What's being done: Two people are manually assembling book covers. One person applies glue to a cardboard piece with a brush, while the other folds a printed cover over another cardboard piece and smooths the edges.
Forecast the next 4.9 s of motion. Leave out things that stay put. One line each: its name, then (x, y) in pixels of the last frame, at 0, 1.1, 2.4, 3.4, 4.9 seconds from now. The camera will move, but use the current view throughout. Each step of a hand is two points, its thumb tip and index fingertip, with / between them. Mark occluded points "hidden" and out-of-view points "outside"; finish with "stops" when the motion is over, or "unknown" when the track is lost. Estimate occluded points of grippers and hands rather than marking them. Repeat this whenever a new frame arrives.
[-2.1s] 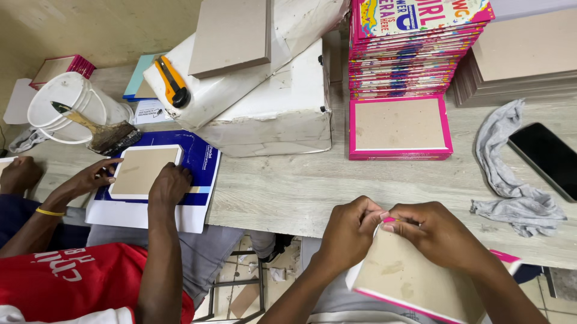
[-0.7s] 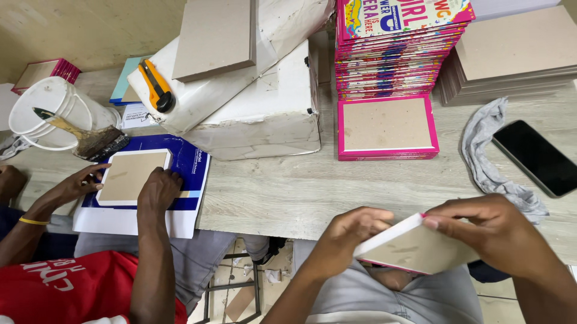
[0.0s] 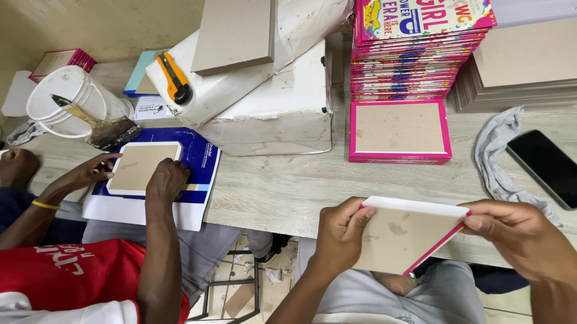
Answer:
pink-edged cardboard book cover: (406, 236) (370, 266) (386, 248) (386, 227) (349, 229)
grey cloth rag: (496, 171) (496, 171) (496, 171) (496, 171) (447, 152)
left hand: (371, 205)/(356, 227) (410, 234)/(401, 239) (364, 186)/(346, 199) (375, 197)/(381, 173) (364, 222)/(375, 212)
right hand: (470, 220)/(454, 217) (420, 231)/(422, 231) (439, 208)/(433, 221) (400, 193)/(402, 181) (376, 185)/(373, 191)

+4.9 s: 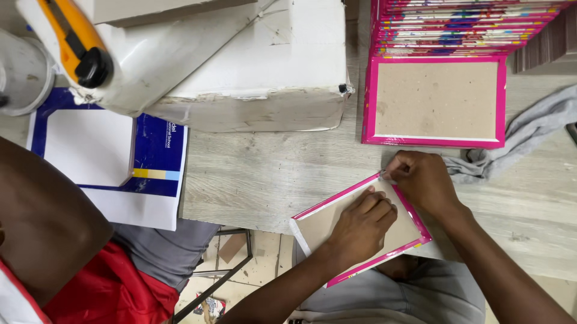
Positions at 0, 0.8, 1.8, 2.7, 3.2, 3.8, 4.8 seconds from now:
pink-edged cardboard book cover: (359, 230) (350, 229) (371, 236) (451, 315) outside outside (457, 307)
grey cloth rag: (509, 148) (499, 161) (537, 176) stops
left hand: (377, 222)/(392, 213) (379, 221)/(393, 208) (311, 223)/(306, 206) (404, 302)/(399, 279) (422, 292)/(424, 292) (431, 281)/(424, 291) (390, 317)/(407, 281)
right hand: (393, 172)/(390, 180) (420, 218)/(415, 217) (513, 248)/(511, 223) (402, 272)/(407, 287) (418, 274)/(420, 280) (429, 275)/(418, 276) (524, 261)/(516, 263)

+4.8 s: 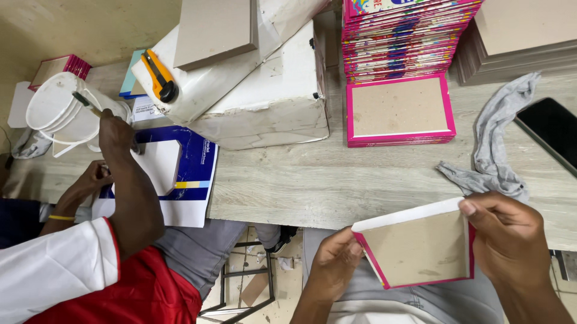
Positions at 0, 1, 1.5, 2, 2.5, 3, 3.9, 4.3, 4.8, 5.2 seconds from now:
pink-edged cardboard book cover: (417, 245) (387, 279) (380, 271) (385, 257) (387, 266) (384, 238) (384, 220) (362, 222) (356, 227) (355, 221)
grey cloth rag: (492, 153) (492, 153) (492, 153) (492, 153) (492, 153) (492, 153) (492, 153) (492, 153) (451, 148) (450, 137)
left hand: (358, 246)/(377, 231) (391, 243)/(390, 254) (383, 217)/(367, 238) (340, 209)/(335, 226) (354, 219)/(335, 233) (362, 196)/(366, 185) (384, 193)/(395, 169) (371, 201)/(394, 195) (365, 202)/(376, 202) (359, 205)/(370, 201)
right hand: (465, 204)/(461, 208) (402, 242)/(410, 249) (400, 241)/(383, 217) (455, 219)/(431, 225) (436, 239)/(423, 241) (427, 198)/(419, 194) (397, 197)/(410, 178) (448, 206)/(448, 192) (381, 195)/(385, 199) (383, 179)/(390, 183)

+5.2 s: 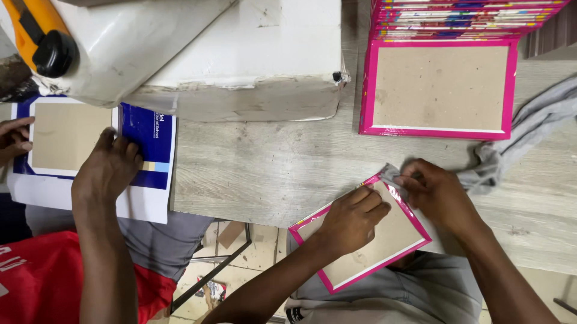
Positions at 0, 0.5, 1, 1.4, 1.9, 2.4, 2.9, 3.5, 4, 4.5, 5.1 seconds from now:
pink-edged cardboard book cover: (361, 234) (360, 233) (358, 236) (363, 243) (358, 241) (363, 241) (442, 240) (448, 243) (437, 243) (423, 234) (434, 236)
grey cloth rag: (505, 144) (517, 158) (533, 201) outside hidden hidden hidden hidden hidden hidden hidden
left hand: (366, 213)/(382, 211) (367, 214)/(383, 209) (365, 211)/(385, 209) (384, 207)/(384, 186) (385, 205)/(379, 184) (393, 210)/(376, 196) (433, 267)/(406, 222) (421, 221)/(427, 221) (398, 223)/(415, 214) (400, 231)/(416, 218) (438, 236)/(422, 237)
right hand: (398, 181)/(408, 188) (423, 216)/(424, 227) (442, 256)/(438, 263) (433, 253)/(453, 228) (418, 224)/(416, 222) (395, 264)/(380, 265) (478, 249)/(457, 246) (505, 228)/(479, 219) (492, 252)/(480, 233) (405, 225)/(441, 226) (462, 234)/(466, 228)

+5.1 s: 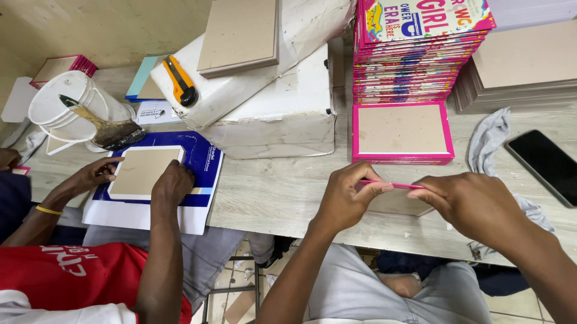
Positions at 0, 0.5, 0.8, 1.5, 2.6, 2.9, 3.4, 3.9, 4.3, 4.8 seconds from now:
pink-edged cardboard book cover: (395, 197) (402, 199) (402, 201) (387, 188) (430, 193) (409, 124) (400, 131) (401, 125) (400, 127) (403, 139)
small stack of pink book covers: (402, 132) (402, 132) (402, 132) (402, 132) (402, 132) (402, 132) (400, 134) (401, 129) (400, 130) (402, 146)
left hand: (389, 183)/(383, 190) (382, 188)/(382, 190) (347, 198)/(381, 186) (318, 187)/(329, 180) (353, 182)/(363, 174) (359, 156)/(355, 122) (373, 155)/(349, 128) (380, 155)/(348, 128) (371, 142)/(347, 130) (373, 136)/(377, 141)
right hand: (414, 197)/(423, 202) (436, 198)/(424, 197) (443, 195)/(427, 190) (427, 226)/(418, 269) (458, 205)/(462, 190) (440, 147)/(458, 117) (415, 164)/(449, 123) (409, 153)/(449, 117) (436, 139)/(449, 122) (452, 143)/(450, 131)

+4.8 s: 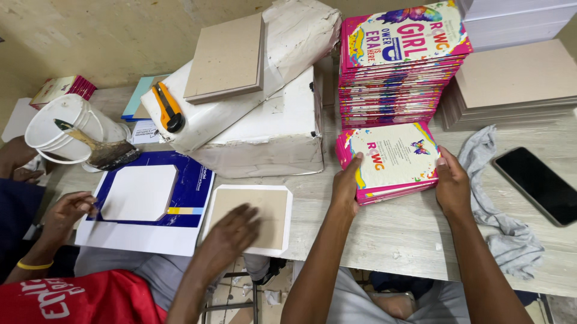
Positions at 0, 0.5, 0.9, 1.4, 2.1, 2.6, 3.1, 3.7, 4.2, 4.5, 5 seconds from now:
small stack of pink book covers: (391, 164) (415, 180) (414, 178) (402, 177) (405, 167) (409, 180) (412, 199) (403, 191) (406, 196) (407, 200) (399, 197)
left hand: (362, 154)/(367, 158) (370, 190)/(363, 165) (365, 187)/(347, 147) (349, 159)/(353, 157) (409, 188)/(390, 145) (404, 194)/(394, 169) (372, 215)/(363, 187) (420, 216)/(411, 151) (426, 213)/(402, 184) (379, 204)/(366, 175) (358, 209)/(342, 172)
right hand: (441, 159)/(439, 147) (435, 198)/(435, 193) (488, 189)/(466, 150) (445, 157)/(440, 152) (463, 154)/(482, 129) (427, 193)/(415, 166) (413, 217)/(455, 229) (413, 214)/(413, 188) (414, 217)/(435, 170) (423, 229)/(461, 175) (427, 216)/(444, 182)

